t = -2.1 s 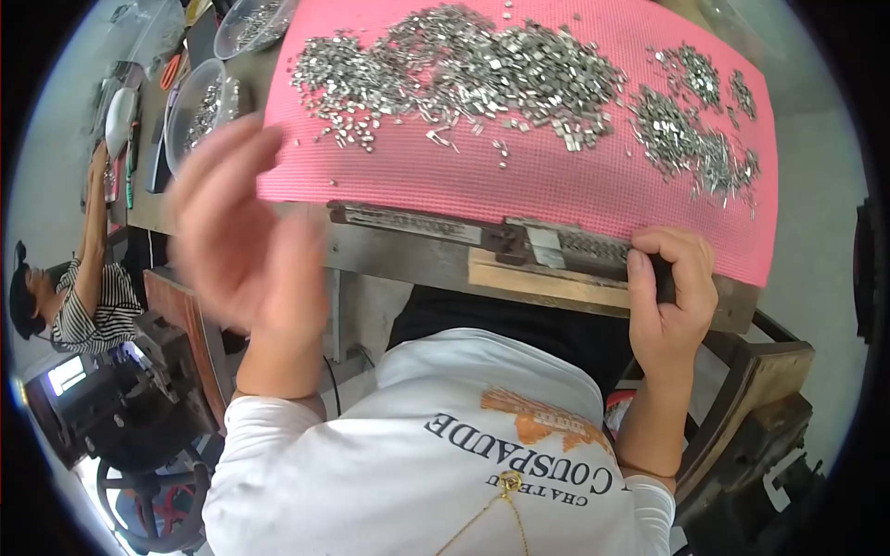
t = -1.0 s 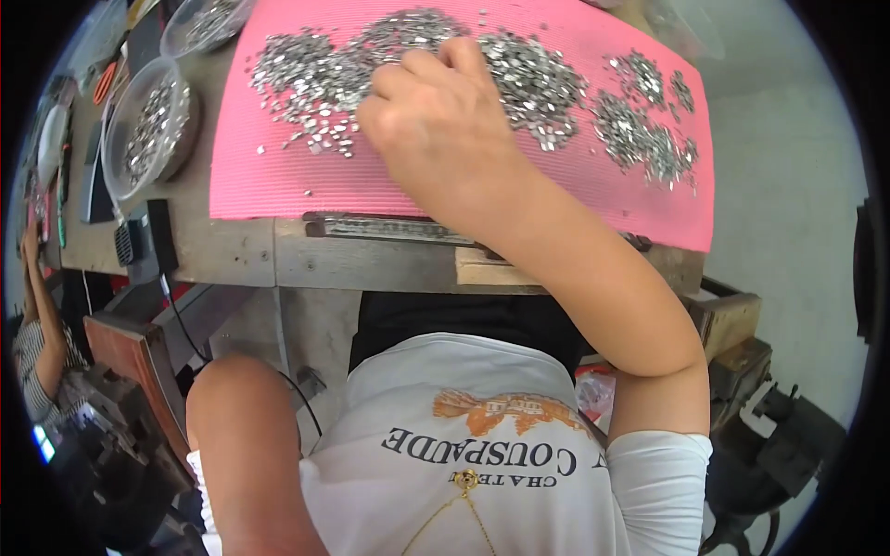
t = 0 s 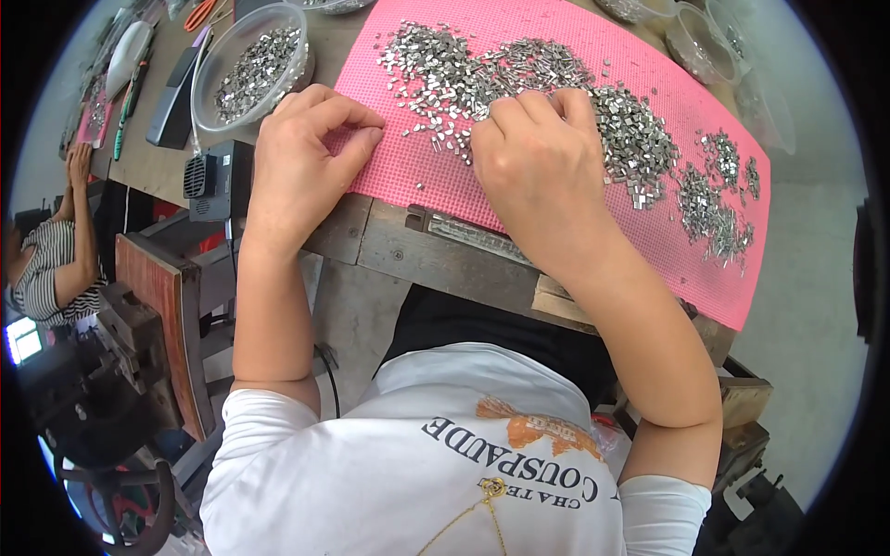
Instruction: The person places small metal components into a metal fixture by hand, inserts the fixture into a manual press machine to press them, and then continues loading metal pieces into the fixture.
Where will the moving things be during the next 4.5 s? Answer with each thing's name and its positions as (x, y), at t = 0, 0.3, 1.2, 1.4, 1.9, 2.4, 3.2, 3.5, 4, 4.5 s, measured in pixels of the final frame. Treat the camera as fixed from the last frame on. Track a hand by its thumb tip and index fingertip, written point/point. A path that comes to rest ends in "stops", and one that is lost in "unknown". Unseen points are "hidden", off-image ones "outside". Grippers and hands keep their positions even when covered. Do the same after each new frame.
hinged metal fixture: (503, 247) (503, 247) (503, 247) (503, 247) (503, 247) (503, 247) (566, 290) (572, 291) (569, 280) (577, 281)
left hand: (370, 133)/(371, 122) (370, 141)/(364, 132) (601, 292)/(612, 290) (597, 291)/(611, 285) (587, 285)/(614, 276) (570, 290)/(614, 274) (498, 289)/(522, 299) (499, 289)/(528, 303) (492, 268)/(522, 253) (570, 185)/(603, 166)
right hand: (490, 147)/(491, 153) (516, 141)/(519, 145) (626, 301)/(642, 299) (619, 298)/(634, 293) (631, 308)/(640, 297) (619, 298)/(637, 293) (631, 329)/(661, 308) (634, 328)/(665, 305) (636, 320)/(659, 286) (626, 215)/(618, 169)

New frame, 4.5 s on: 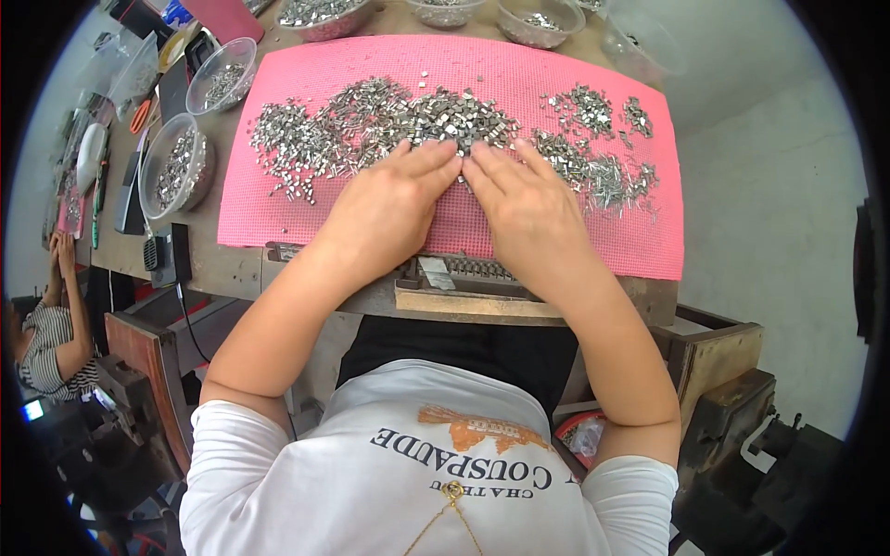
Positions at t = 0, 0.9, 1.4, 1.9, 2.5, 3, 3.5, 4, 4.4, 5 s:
left hand: (428, 190)/(456, 163) (415, 238)/(427, 220) (432, 206)/(437, 190) (438, 192)/(435, 190) (427, 197)/(425, 185) (433, 201)/(429, 191) (433, 195)/(430, 192) (425, 213)/(426, 202) (433, 273)/(443, 260) (435, 278)/(444, 257)
right hand: (493, 199)/(472, 161) (462, 436)/(415, 390) (540, 514)/(521, 508) (553, 259)/(552, 238) (515, 230)/(518, 218) (515, 216)/(515, 208) (505, 217)/(503, 206) (501, 248)/(510, 239) (483, 275)/(479, 260) (483, 273)/(478, 257)

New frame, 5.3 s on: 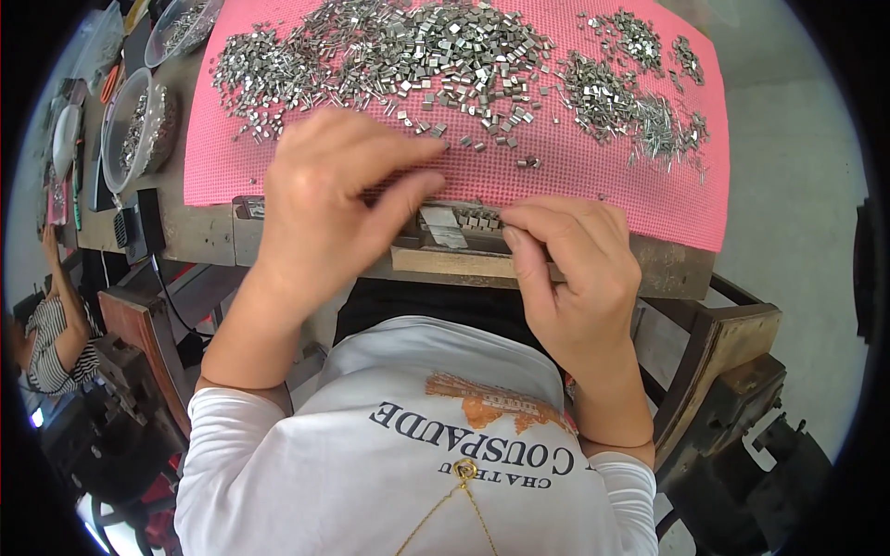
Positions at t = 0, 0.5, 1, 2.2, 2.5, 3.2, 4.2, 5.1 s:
left hand: (423, 185)/(432, 151) (429, 133)/(421, 118) (424, 144)/(421, 141) (425, 187)/(434, 172) (422, 187)/(435, 172) (429, 183)/(436, 171) (435, 182)/(439, 171) (481, 235)/(497, 221)
right hand: (516, 234)/(513, 216) (526, 229)/(526, 209) (561, 209)/(564, 196) (540, 125)/(543, 128) (537, 126)/(542, 122) (517, 152)/(532, 153) (522, 149)/(534, 147) (534, 246)/(538, 232)

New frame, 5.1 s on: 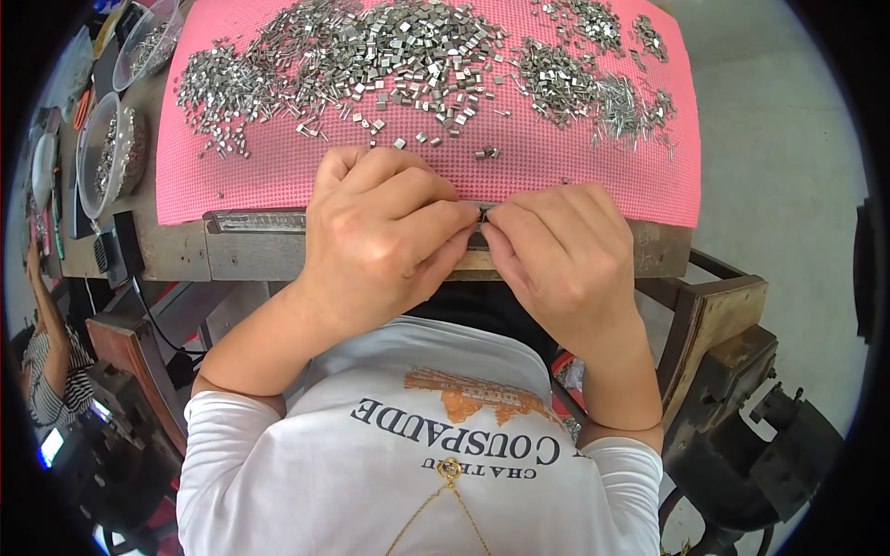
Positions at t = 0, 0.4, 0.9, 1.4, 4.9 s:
left hand: (449, 227)/(464, 211) (454, 225)/(467, 203) (498, 240)/(492, 222) (521, 205)/(504, 198) (449, 138)/(448, 127)
right hand: (504, 233)/(506, 218) (516, 231)/(516, 215) (550, 223)/(542, 208) (565, 189)/(567, 179) unknown

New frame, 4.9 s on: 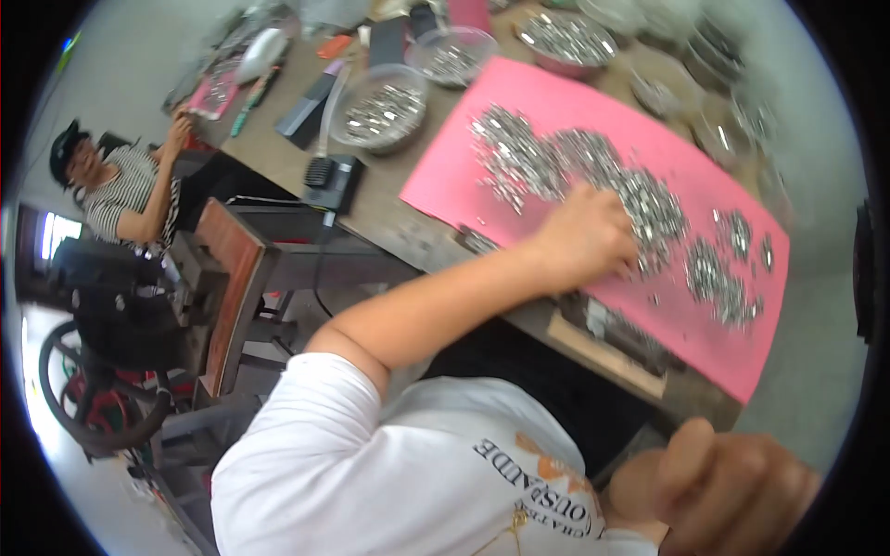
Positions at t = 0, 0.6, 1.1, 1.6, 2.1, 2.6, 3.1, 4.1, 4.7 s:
left hand: (619, 276)/(623, 269) (654, 284)/(651, 279) (610, 285)/(622, 272) (604, 280)/(612, 271) (606, 276)/(612, 272) (612, 283)/(616, 277) (616, 284)/(620, 277) (610, 279)/(618, 271) (605, 270)/(611, 267)
right hand: (694, 548)/outside (637, 363)/(639, 299) (684, 379)/(696, 335) (666, 321)/(669, 313) (649, 288)/(650, 274) (664, 288)/(662, 277) (677, 297)/(678, 289) (672, 296)/(674, 282) (668, 277)/(670, 274)

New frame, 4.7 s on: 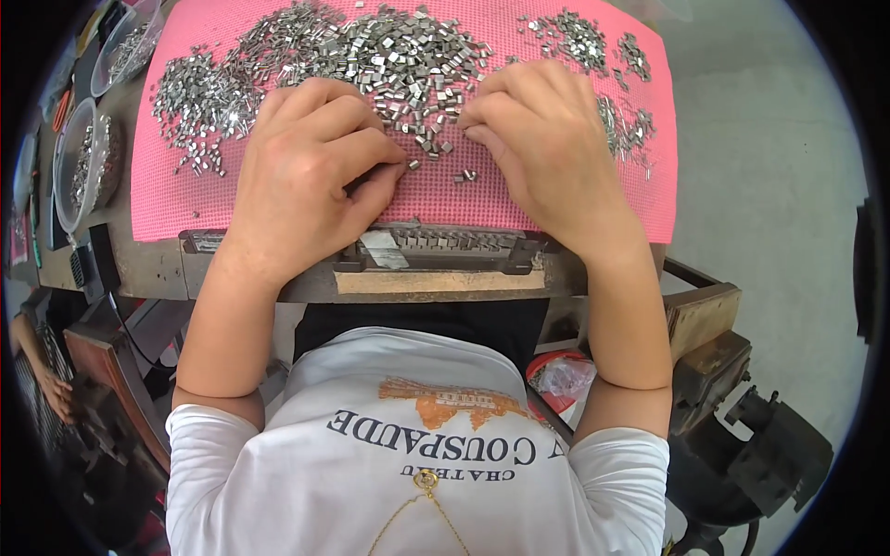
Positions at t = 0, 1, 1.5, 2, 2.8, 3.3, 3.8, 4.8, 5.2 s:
hinged metal fixture: (380, 250) (380, 250) (380, 250) (361, 240) (480, 253) (445, 241) (446, 245) (422, 249) (422, 249)
left hand: (382, 166)/(385, 160) (444, 244)/(461, 233) (391, 208)/(366, 105) (218, 254)/(159, 192) (445, 300)/(489, 291) (407, 244)/(430, 158) (403, 255)/(432, 209) (363, 170)/(391, 120) (399, 133)/(409, 100)
right hand: (479, 131)/(479, 126) (488, 244)/(491, 229) (501, 246)/(505, 233) (475, 233)/(475, 232) (545, 240)/(545, 217) (521, 281)/(535, 231) (503, 282)/(511, 265) (597, 62)/(602, 58) (613, 68)/(620, 67)

